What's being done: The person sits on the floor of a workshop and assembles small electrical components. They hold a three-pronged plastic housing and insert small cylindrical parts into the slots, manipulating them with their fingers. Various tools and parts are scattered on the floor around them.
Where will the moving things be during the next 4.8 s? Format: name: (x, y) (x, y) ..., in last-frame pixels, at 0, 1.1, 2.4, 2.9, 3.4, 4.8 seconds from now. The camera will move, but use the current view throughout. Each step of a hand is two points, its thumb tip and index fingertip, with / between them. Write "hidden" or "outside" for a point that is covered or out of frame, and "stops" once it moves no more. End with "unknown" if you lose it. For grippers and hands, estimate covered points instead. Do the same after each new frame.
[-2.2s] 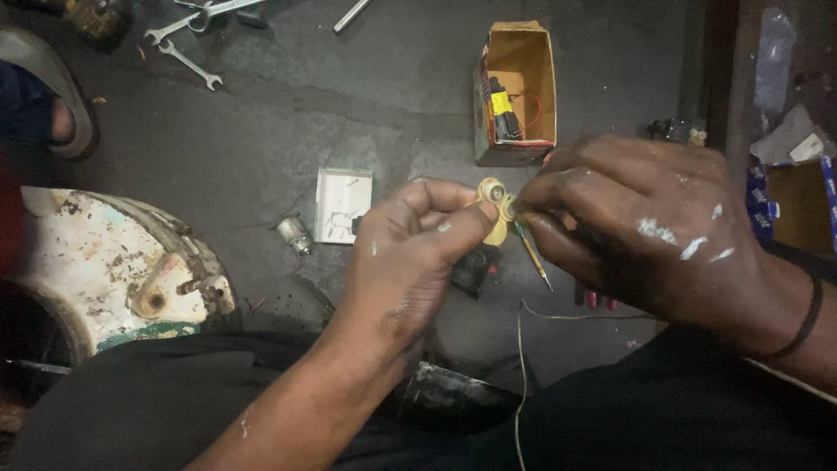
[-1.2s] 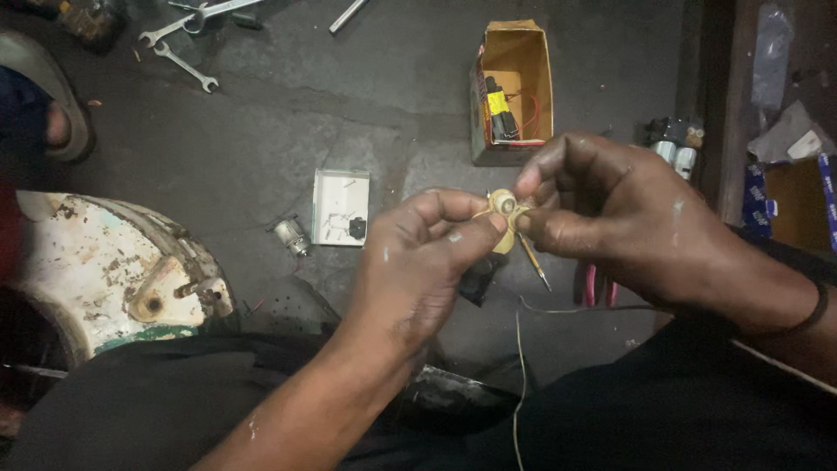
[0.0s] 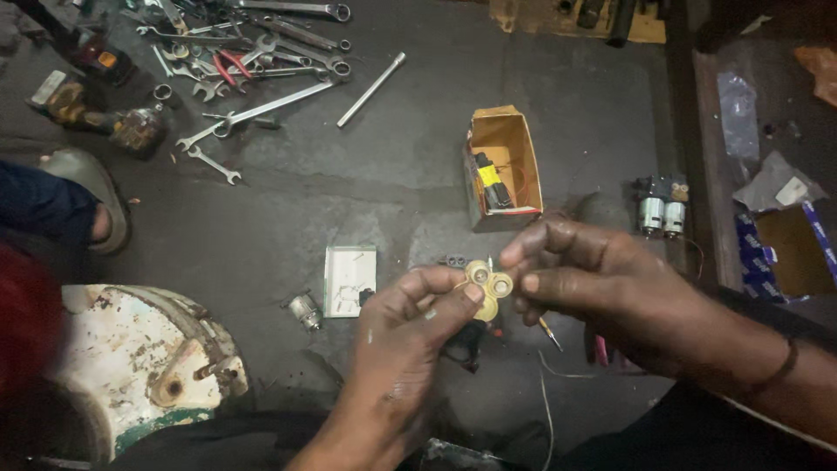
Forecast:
right hand: (533, 282)/(512, 265) (518, 295)/(532, 283) (522, 289)/(505, 272) (518, 293)/(512, 283) (523, 287)/(509, 275) (516, 306)/(521, 291)

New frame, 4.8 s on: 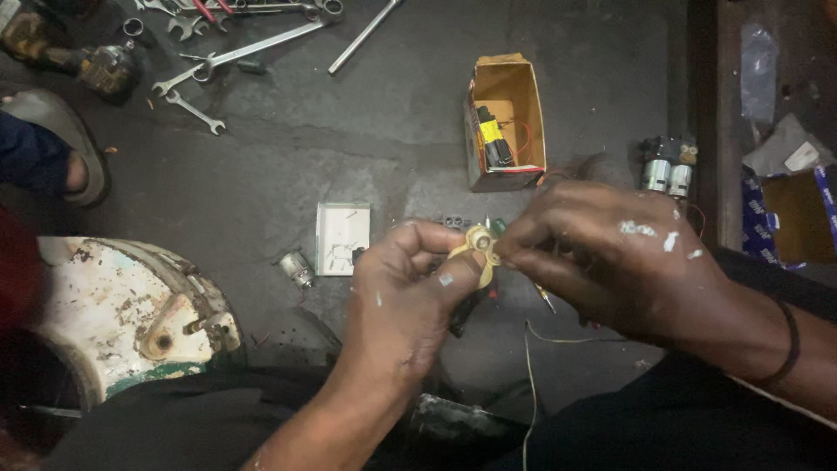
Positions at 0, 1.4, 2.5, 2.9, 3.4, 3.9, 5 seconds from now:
yellowish three-lobed plastic piece with round inserts: (480, 254) (487, 256) (490, 258) (494, 264) (505, 268) (518, 276) (526, 282)
black plastic housing plate: (462, 311) (459, 320) (455, 323) (461, 327) (466, 332) (465, 340) (470, 341)
left hand: (483, 256)/(480, 249) (491, 262)/(480, 243) (492, 267)/(484, 245) (499, 268)/(492, 249) (505, 279)/(496, 258) (518, 286)/(510, 267) (517, 293)/(512, 274)
right hand: (514, 263)/(522, 248) (532, 252)/(520, 257) (533, 252)/(516, 267) (526, 244)/(506, 248) (530, 244)/(521, 255) (542, 264)/(529, 263) (548, 261)/(538, 274)

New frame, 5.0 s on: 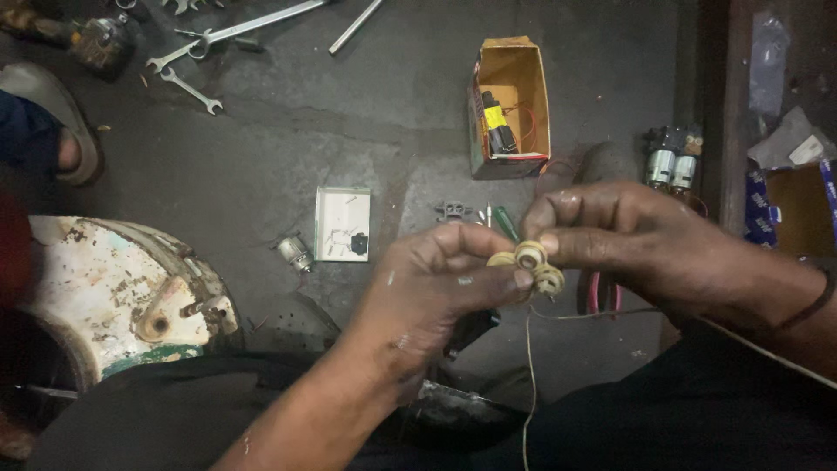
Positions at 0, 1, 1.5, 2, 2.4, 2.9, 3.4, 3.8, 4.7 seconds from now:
yellowish three-lobed plastic piece with round inserts: (528, 270) (518, 264) (515, 265) (523, 270) (519, 264) (521, 259) (507, 235) (504, 188) (486, 152)
black plastic housing plate: (471, 328) (461, 322) (454, 320) (461, 323) (460, 321) (457, 317) (447, 278) (442, 233) hidden
left hand: (521, 280)/(515, 261) (515, 269)/(508, 257) (511, 271)/(503, 261) (519, 273)/(508, 272) (514, 270)/(499, 262) (512, 272)/(494, 261) (498, 238)/(488, 218) (501, 189)/(489, 178) (482, 156)/(465, 151)
right hand: (551, 249)/(540, 262) (549, 247)/(527, 245) (541, 246)/(523, 246) (543, 253)/(526, 250) (542, 250)/(520, 250) (528, 249)/(514, 249) (527, 215)/(511, 218) (522, 167)/(507, 172) (508, 144)/(492, 150)

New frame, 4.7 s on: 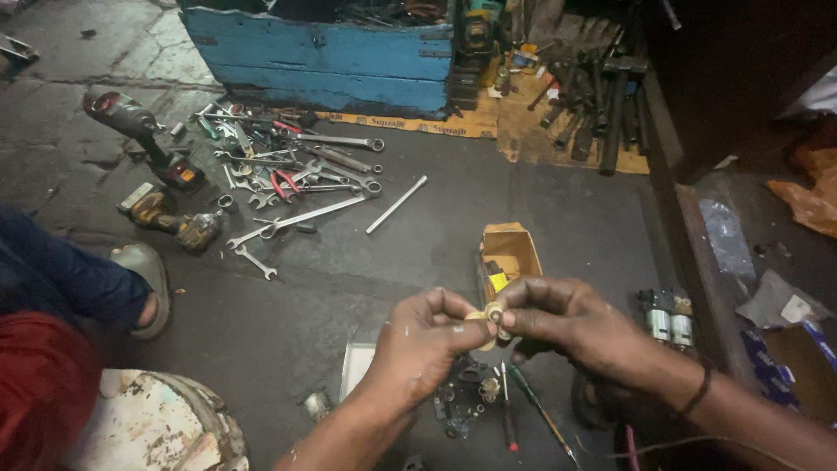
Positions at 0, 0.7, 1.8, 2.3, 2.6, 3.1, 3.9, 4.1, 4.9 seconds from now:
left hand: (488, 328)/(475, 322) (497, 320)/(483, 309) (479, 333)/(481, 324) (484, 335)/(475, 325) (483, 326)/(478, 326) (471, 314)/(472, 314) (476, 320)/(475, 325) (480, 324)/(476, 327) (480, 330)/(473, 328)
right hand: (508, 318)/(497, 320) (509, 305)/(502, 309) (499, 320)/(494, 325) (499, 319)/(491, 321) (499, 318)/(490, 321) (500, 346)/(493, 320) (507, 348)/(511, 329) (511, 353)/(511, 331) (510, 361)/(510, 336)

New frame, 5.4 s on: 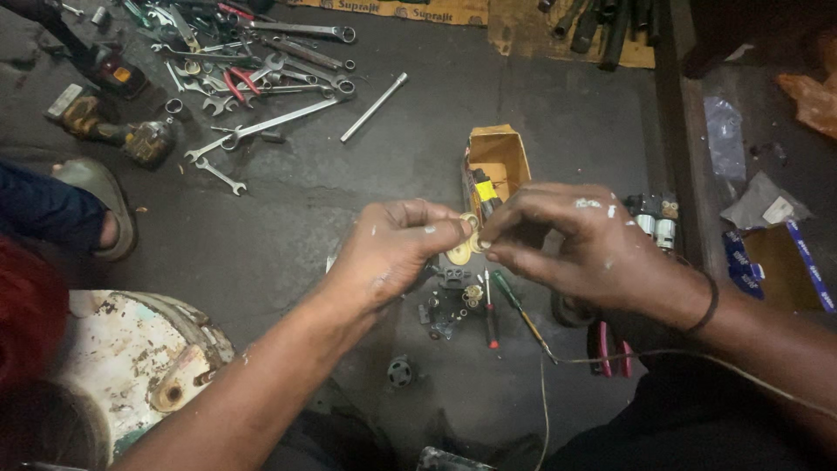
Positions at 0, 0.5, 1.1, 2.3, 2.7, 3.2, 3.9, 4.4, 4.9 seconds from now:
yellowish three-lobed plastic piece with round inserts: (466, 239) (466, 241) (468, 243) (466, 237) (472, 222) (477, 213) (477, 212) (478, 211) (495, 203)
black plastic housing plate: hidden hidden hidden hidden (425, 264) (423, 267) (426, 267) (428, 267) (439, 246)
left hand: (467, 228)/(460, 232) (464, 231)/(460, 232) (466, 238)/(457, 235) (463, 228)/(460, 227) (463, 215)/(461, 210) (466, 228)/(458, 208) (465, 229)/(458, 208) (467, 229)/(460, 198) (434, 237)/(451, 206)
right hand: (495, 258)/(490, 241) (497, 255)/(493, 241) (498, 259)/(493, 244) (494, 245)/(481, 238) (499, 230)/(486, 233) (509, 217)/(492, 212) (503, 228)/(490, 211) (504, 224)/(491, 211) (519, 209)/(509, 195)

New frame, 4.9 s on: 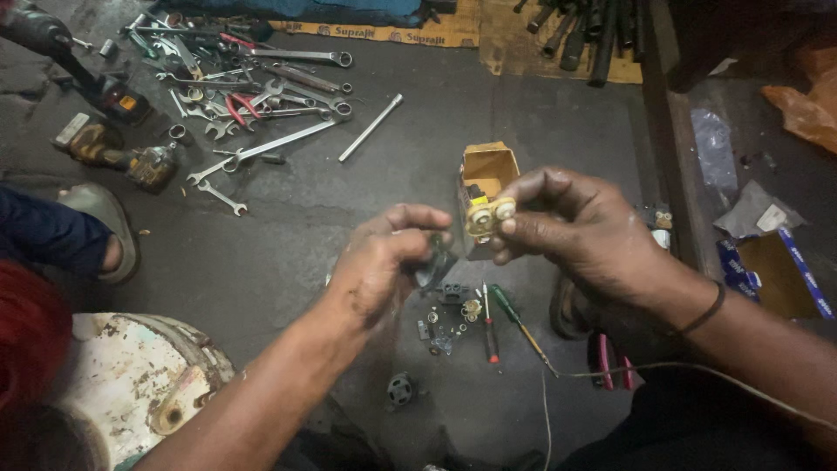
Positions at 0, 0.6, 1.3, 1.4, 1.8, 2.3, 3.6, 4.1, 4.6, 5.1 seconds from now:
yellowish three-lobed plastic piece with round inserts: (488, 218) (482, 227) (482, 223) (483, 223) (482, 225) (482, 228) (497, 243) (503, 246) (505, 247) (502, 241)
black plastic housing plate: (435, 262) (442, 240) (434, 227) (433, 227) (435, 228) (452, 221) (463, 235) stops
left hand: (430, 253)/(446, 222) (426, 229)/(420, 208) (422, 227)/(423, 197) (420, 228)/(430, 203) (408, 214)/(435, 212) (434, 219)/(447, 205) (445, 229)/(460, 220) (452, 235)/(463, 228) (446, 231)/(462, 221) (447, 229)/(464, 218)
right hand: (511, 224)/(501, 211) (503, 232)/(494, 220) (506, 229)/(497, 216) (505, 228)/(496, 215) (504, 229)/(494, 218) (504, 230)/(496, 217) (521, 244)/(513, 227) (528, 244)/(523, 235) (529, 246)/(526, 237) (526, 243)/(520, 227)

